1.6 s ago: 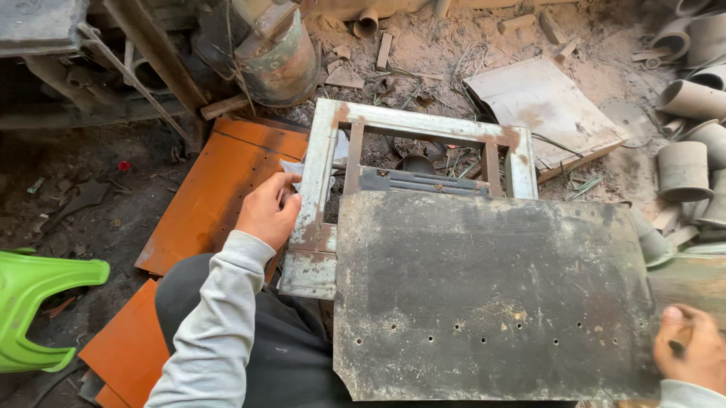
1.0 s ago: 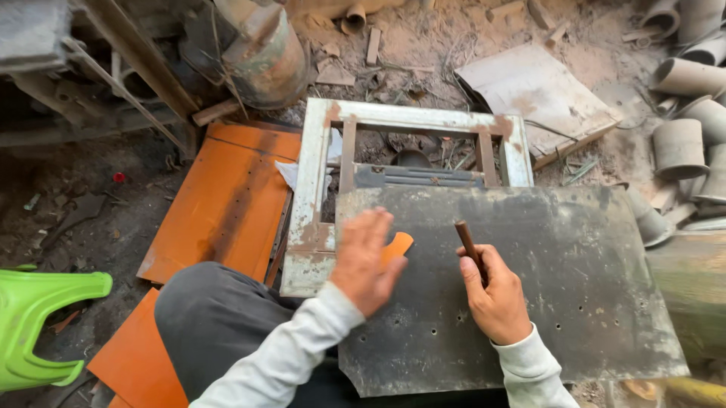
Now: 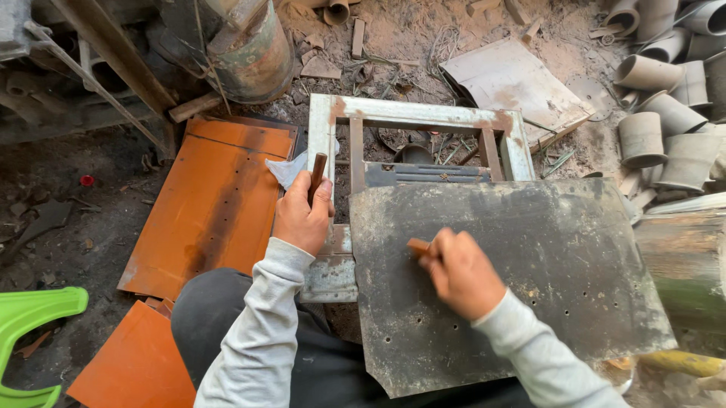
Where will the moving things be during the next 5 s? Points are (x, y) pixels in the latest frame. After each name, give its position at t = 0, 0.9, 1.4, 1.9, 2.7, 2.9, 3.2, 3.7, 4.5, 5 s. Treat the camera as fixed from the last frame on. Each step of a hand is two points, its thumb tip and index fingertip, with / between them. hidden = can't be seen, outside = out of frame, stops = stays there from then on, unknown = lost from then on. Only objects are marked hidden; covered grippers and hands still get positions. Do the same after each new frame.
small curved orange template: (421, 247) (344, 198) (346, 216) (344, 259) (341, 340) (428, 237) (475, 166) (420, 205) (389, 268) (389, 268)
wooden-handled scribing knife: (316, 179) (300, 174) (299, 181) (301, 178) (300, 181) (293, 182) (296, 184) (294, 186) (444, 278) (563, 303)
left hand: (326, 182)/(325, 190) (310, 177)/(306, 183) (308, 178)/(304, 176) (308, 181)/(304, 183) (308, 182)/(304, 179) (304, 184)/(298, 186) (305, 185)/(300, 188) (304, 187)/(297, 190) (461, 294)/(461, 275) (373, 276)/(366, 247)
right hand: (432, 261)/(437, 254) (375, 190)/(352, 183) (368, 219)/(361, 213) (387, 268)/(373, 265) (355, 332)/(351, 323) (433, 234)/(431, 228) (478, 175)/(481, 175) (437, 212)/(432, 205) (433, 311)/(420, 293) (521, 276)/(501, 283)

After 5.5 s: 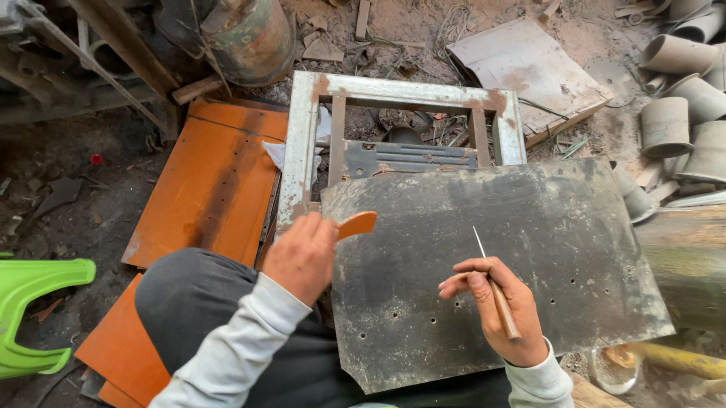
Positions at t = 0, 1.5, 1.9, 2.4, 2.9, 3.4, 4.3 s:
wooden-handled scribing knife: (498, 295) (373, 258) (372, 259) stops
left hand: (333, 241)/(330, 234) (326, 211)/(335, 193) (326, 212)/(335, 194) (327, 211)/(338, 195) (337, 205)/(339, 196) (336, 204)/(339, 198) (331, 199)/(339, 193)
right hand: (471, 275)/(457, 267) (351, 256)/(348, 231) (350, 256)/(349, 232) (351, 258)/(349, 234) stops

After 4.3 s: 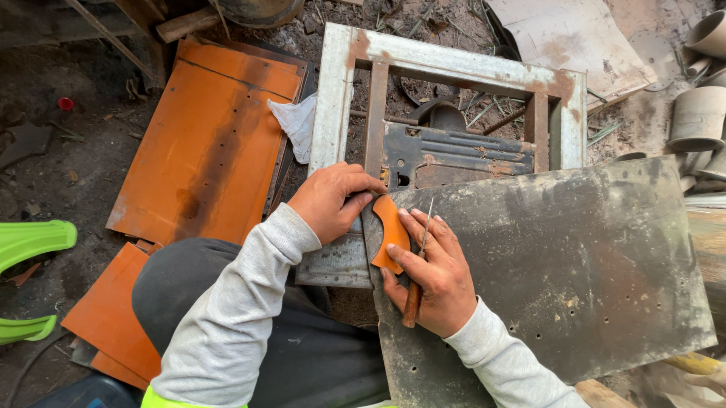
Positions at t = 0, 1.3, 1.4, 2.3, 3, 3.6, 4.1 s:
wooden-handled scribing knife: (416, 280) (418, 276) (418, 279) (463, 214) (454, 214) (456, 217) (455, 257)
left hand: (370, 197)/(379, 190) (377, 225)/(389, 201) (387, 245)/(393, 225) (392, 263)/(394, 227) stops
right hand: (389, 273)/(391, 247) (390, 269)/(395, 246) (392, 272)/(396, 248) (441, 200)/(426, 201) (434, 203)/(421, 201) (432, 205)/(420, 203) (436, 238)/(429, 236)

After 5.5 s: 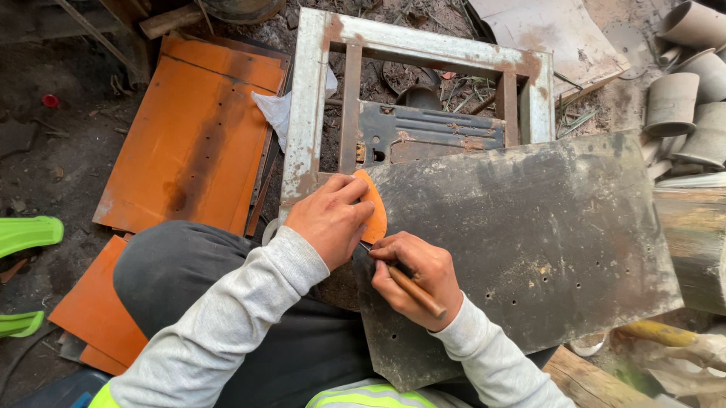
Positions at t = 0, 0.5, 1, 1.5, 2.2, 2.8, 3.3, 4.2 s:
small curved orange template: (372, 207) (372, 199) (368, 181) (366, 176) (375, 196) (372, 213) (377, 205) (376, 192)
wooden-handled scribing knife: (406, 283) (521, 239) (395, 116) (380, 112) (398, 139) (383, 157) (377, 148) (407, 203)
left hand: (358, 226)/(359, 216) (370, 229)/(374, 203) (392, 228)/(383, 207) (397, 221)/(382, 205) (410, 238)/(398, 216) (416, 241)/(405, 218) (409, 237)/(401, 213) (393, 245)/(389, 217)
right hand: (379, 263)/(379, 254) (469, 226)/(462, 214) (368, 140)/(376, 145) (358, 138)/(369, 145) (373, 168)/(375, 171) (365, 190)/(365, 188) (365, 173)/(371, 168) (390, 196)/(389, 175)

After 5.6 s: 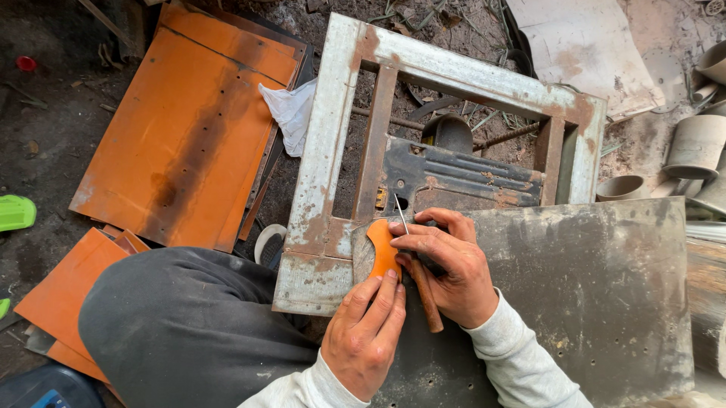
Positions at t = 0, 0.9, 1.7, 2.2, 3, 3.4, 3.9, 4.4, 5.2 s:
small curved orange template: (383, 252) (386, 254) (380, 256) (378, 260) (385, 258) (385, 255) (373, 253) (371, 262) (339, 263)
wooden-handled scribing knife: (420, 275) (517, 233) (496, 260) (489, 255) (507, 253) (469, 238) (405, 219) (374, 223) (511, 262)
left hand: (394, 311)/(400, 284) (388, 320)/(403, 285) (382, 323)/(402, 289) (380, 328)/(402, 292) (387, 324)/(403, 292) (410, 325)/(401, 299) (407, 322)/(398, 294) (408, 316)/(401, 286) (337, 311)/(335, 294)
right hand: (396, 262)/(399, 242) (472, 224)/(466, 217) (472, 238)/(462, 234) (467, 232)/(457, 226) (474, 231)/(453, 218) (426, 243)/(420, 238) (375, 246)/(379, 248) (356, 245)/(364, 241) (469, 258)/(460, 252)

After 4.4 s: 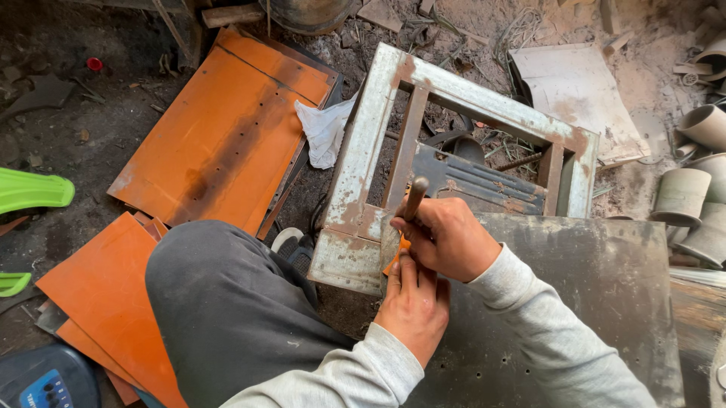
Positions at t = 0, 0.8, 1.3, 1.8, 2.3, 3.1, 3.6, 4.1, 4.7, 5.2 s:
worn dark gray sheet with holes: (531, 322) (531, 322) (531, 322) (529, 320) (536, 323) (542, 308) (550, 310) (553, 317) stops
small curved orange template: (402, 248) (377, 241) (355, 248) (294, 260) (275, 304) (295, 279) (320, 313) (452, 402) (478, 316) (480, 299)
wooden-handled scribing knife: (412, 206) (526, 251) (562, 379) (547, 375) (531, 342) (522, 329) (538, 335) (470, 376) (542, 357) (541, 357)
left hand: (432, 298)/(427, 271) (372, 284)/(372, 267) (336, 268)/(333, 242) (261, 255)/(267, 244) (279, 250)/(275, 262) (320, 286)/(322, 280) (322, 250)/(335, 260) (472, 392)/(458, 377) (455, 389)/(454, 369) (435, 383)/(437, 375)
right hand: (395, 224)/(401, 222) (490, 246)/(482, 241) (544, 340)/(534, 324) (540, 332)/(533, 302) (509, 299)/(515, 288) (507, 303)/(511, 297) (521, 298)/(515, 287) (438, 370)/(424, 340) (495, 324)/(503, 310) (496, 316)/(510, 309)

